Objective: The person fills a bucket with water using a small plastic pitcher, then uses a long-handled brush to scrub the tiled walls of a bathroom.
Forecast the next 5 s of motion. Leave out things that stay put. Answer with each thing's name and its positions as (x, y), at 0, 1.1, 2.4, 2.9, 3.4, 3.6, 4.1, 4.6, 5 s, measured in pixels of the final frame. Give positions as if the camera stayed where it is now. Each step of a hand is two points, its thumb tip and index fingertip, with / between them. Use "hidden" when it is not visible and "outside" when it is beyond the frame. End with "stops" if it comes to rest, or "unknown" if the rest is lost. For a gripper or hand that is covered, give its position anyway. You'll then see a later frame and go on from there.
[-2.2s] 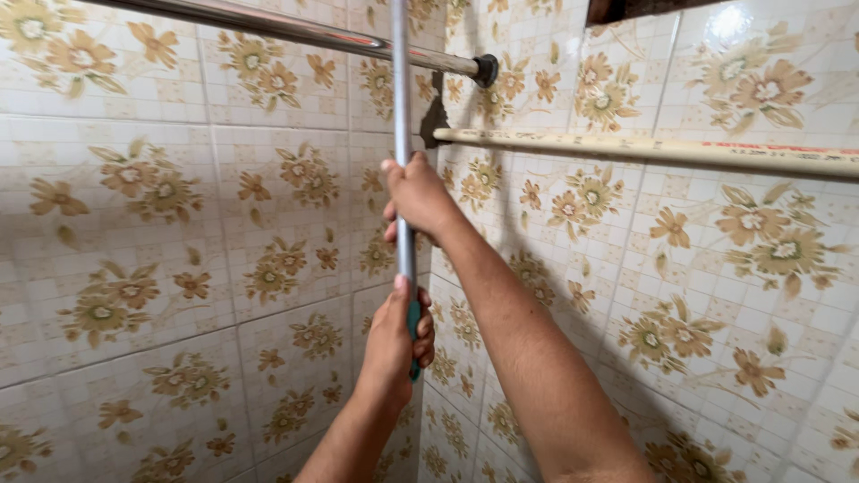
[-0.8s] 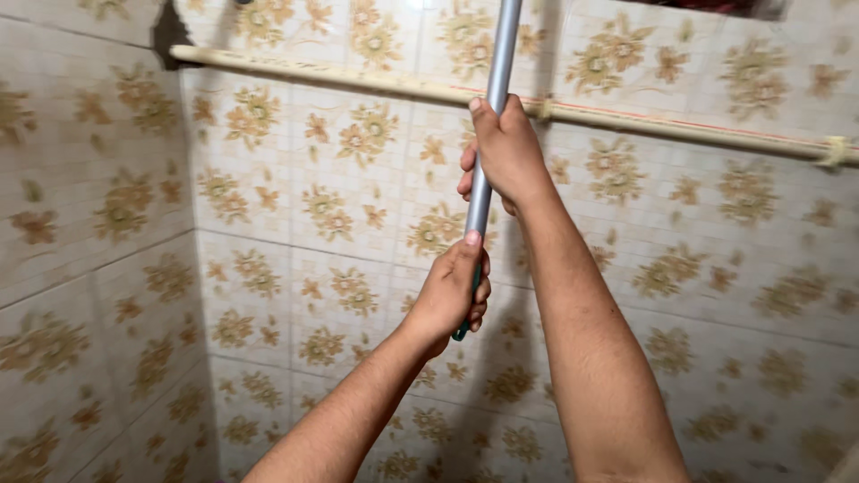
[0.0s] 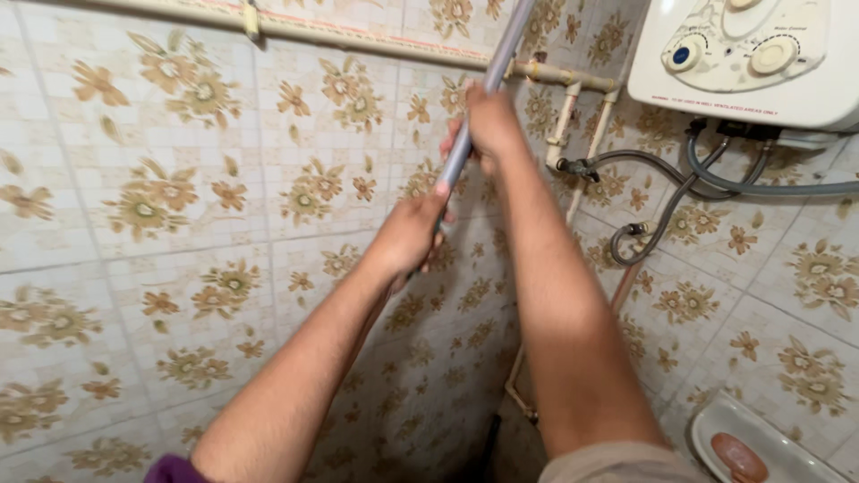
long-handled turquoise broom with grey bristles: (495, 75) (537, 109) (328, 273) (220, 312) (309, 313) (318, 317) (336, 303) (324, 299) (325, 322)
left hand: (443, 179)/(448, 217) (498, 215)/(502, 243) (252, 460)/(235, 471) outside (207, 467)/outside (216, 471)/outside (242, 431)/(227, 452) (222, 427)/(201, 456) (212, 427)/(183, 455)
right hand: (474, 75)/(465, 84) (519, 127)/(515, 133) (307, 293)/(310, 271) (191, 331)/(200, 320) (304, 310)/(304, 312) (307, 315)/(308, 314) (338, 289)/(337, 290) (326, 280)/(330, 280) (338, 297)/(338, 299)

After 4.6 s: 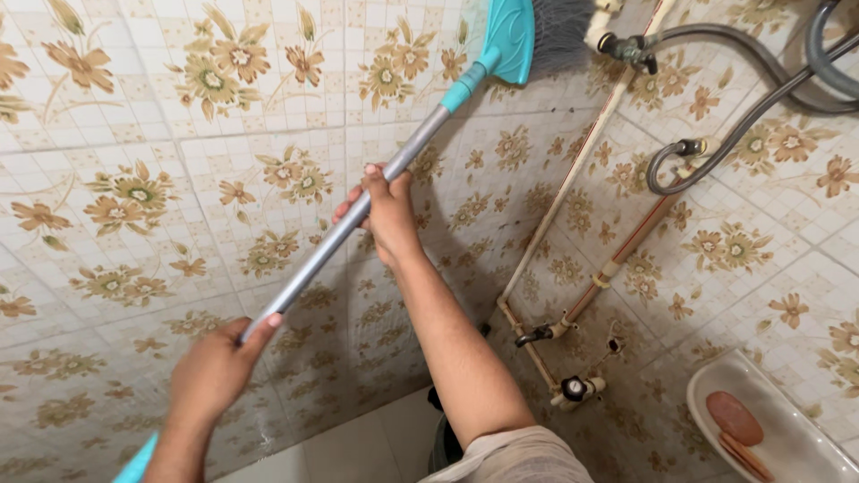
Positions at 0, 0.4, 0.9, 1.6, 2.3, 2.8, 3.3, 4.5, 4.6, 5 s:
long-handled turquoise broom with grey bristles: (372, 195) (374, 221) (405, 237) (402, 219) (404, 243) (363, 234) (362, 302) (288, 226) (295, 237) (318, 303)
left hand: (280, 325)/(263, 345) (270, 327)/(246, 345) (319, 316)/(294, 335) (314, 309)/(289, 329) (316, 332)/(298, 346) (255, 340)/(237, 361) (271, 380)/(245, 404) (172, 371)/(161, 393) (183, 376)/(178, 402) (208, 389)/(177, 414)
right hand: (374, 174)/(377, 172) (386, 192)/(386, 193) (419, 206)/(413, 209) (417, 190)/(415, 190) (410, 217)/(410, 218) (372, 208)/(378, 201) (369, 277)/(369, 276) (299, 195)/(317, 176) (303, 204)/(324, 183) (330, 272)/(332, 272)

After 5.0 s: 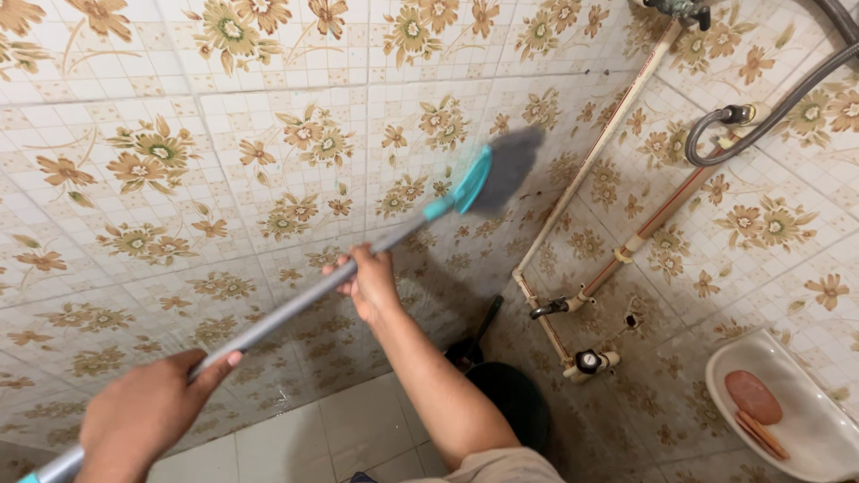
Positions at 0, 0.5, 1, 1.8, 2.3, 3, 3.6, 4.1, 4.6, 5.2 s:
long-handled turquoise broom with grey bristles: (341, 275) (365, 228) (339, 227) (331, 250) (329, 297) (323, 245) (260, 214) (296, 317) (241, 241) (229, 260)
left hand: (234, 357)/(203, 378) (260, 343)/(247, 364) (232, 339)/(214, 353) (222, 356)/(202, 372) (236, 386)/(213, 409) (200, 394)/(192, 411) (129, 406)/(130, 426) (159, 441)/(133, 457) (127, 438)/(127, 464) (92, 455)/outside
right hand: (353, 244)/(354, 244) (367, 202)/(377, 186) (336, 191)/(367, 180) (334, 222)/(362, 201) (336, 267)/(357, 247) (302, 246)/(335, 215) (239, 225)/(276, 187) (279, 308)/(300, 289) (208, 249)/(248, 203) (202, 272)/(236, 234)

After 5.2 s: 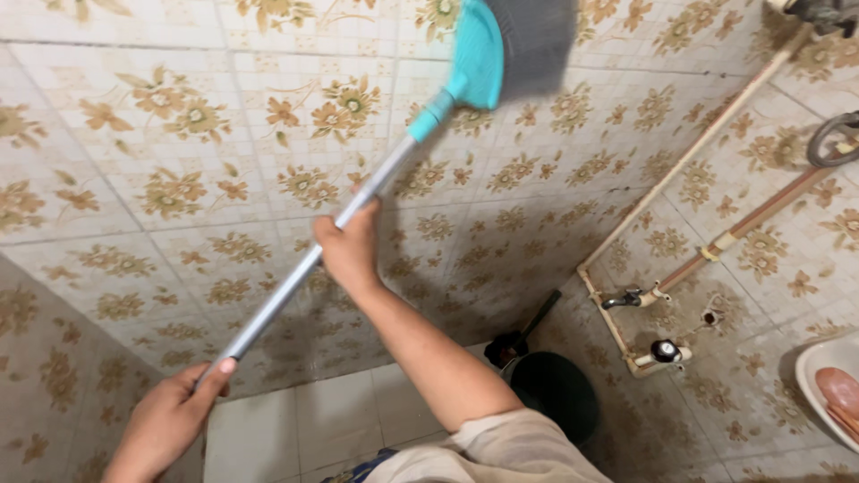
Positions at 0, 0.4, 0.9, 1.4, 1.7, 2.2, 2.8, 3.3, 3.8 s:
long-handled turquoise broom with grey bristles: (346, 216) (200, 208) (412, 201) (226, 187) (102, 209) (374, 191) (217, 174) (94, 209) (390, 191)
left hand: (226, 365)/(219, 393) (132, 420)/(146, 450) (302, 331)/(284, 368) (163, 385)/(174, 425) (118, 430)/(149, 469) (286, 340)/(277, 385) (190, 372)/(208, 414) (152, 417)/(190, 455) (300, 329)/(282, 373)
right hand: (327, 223)/(355, 194) (167, 249)/(207, 202) (379, 212)/(412, 179) (190, 218)/(225, 170) (75, 258)/(108, 197) (343, 209)/(373, 171) (189, 209)/(216, 163) (86, 266)/(109, 209) (362, 206)/(388, 173)

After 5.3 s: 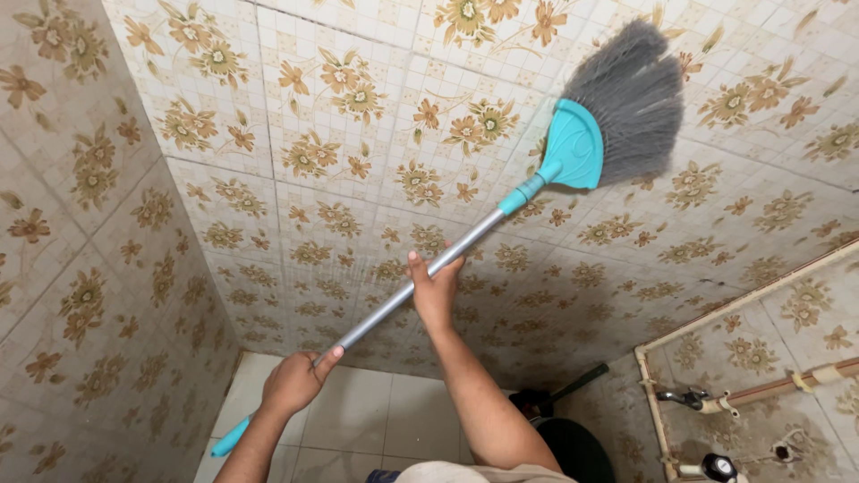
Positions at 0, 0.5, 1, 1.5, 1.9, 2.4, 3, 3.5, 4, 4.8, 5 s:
long-handled turquoise broom with grey bristles: (450, 255) (257, 231) (352, 243) (471, 270) (298, 254) (297, 273) (447, 300) (226, 314) (202, 155) (301, 186) (324, 184)
left hand: (338, 351)/(315, 383) (220, 396)/(230, 436) (277, 381)/(267, 423) (349, 357)/(331, 380) (240, 402)/(258, 443) (242, 424)/(257, 464) (314, 363)/(312, 388) outside (174, 359)/(199, 384) (216, 347)/(233, 376) (244, 341)/(259, 371)
right hand: (415, 254)/(444, 242) (227, 260)/(251, 241) (324, 271)/(334, 255) (438, 281)/(446, 271) (272, 288)/(293, 273) (274, 307)/(289, 292) (423, 306)/(429, 298) (215, 358)/(236, 340) (174, 194)/(210, 180) (269, 212)/(288, 197) (294, 216)/(310, 202)

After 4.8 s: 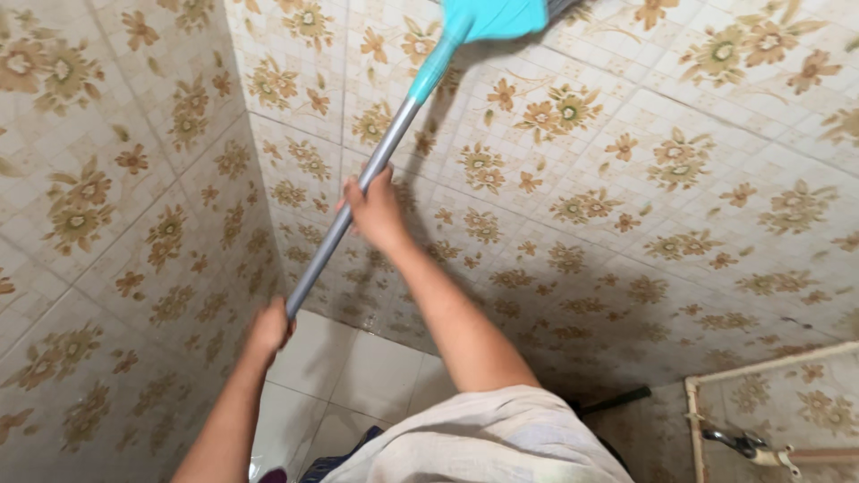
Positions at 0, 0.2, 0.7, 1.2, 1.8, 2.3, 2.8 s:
long-handled turquoise broom with grey bristles: (376, 164) (397, 163) (385, 270) (443, 228) (530, 251) (550, 349) (530, 413)
left hand: (280, 302)/(292, 332) (304, 301)/(315, 331) (289, 379)/(291, 412) (338, 331)/(339, 363) (388, 296)/(371, 328) (481, 404)/(456, 406) (471, 459)/(442, 463)
right hand: (347, 183)/(365, 172) (368, 191)/(384, 179) (355, 290)/(371, 280) (415, 247)/(436, 224) (502, 256)/(512, 245) (526, 358)/(530, 354) outside

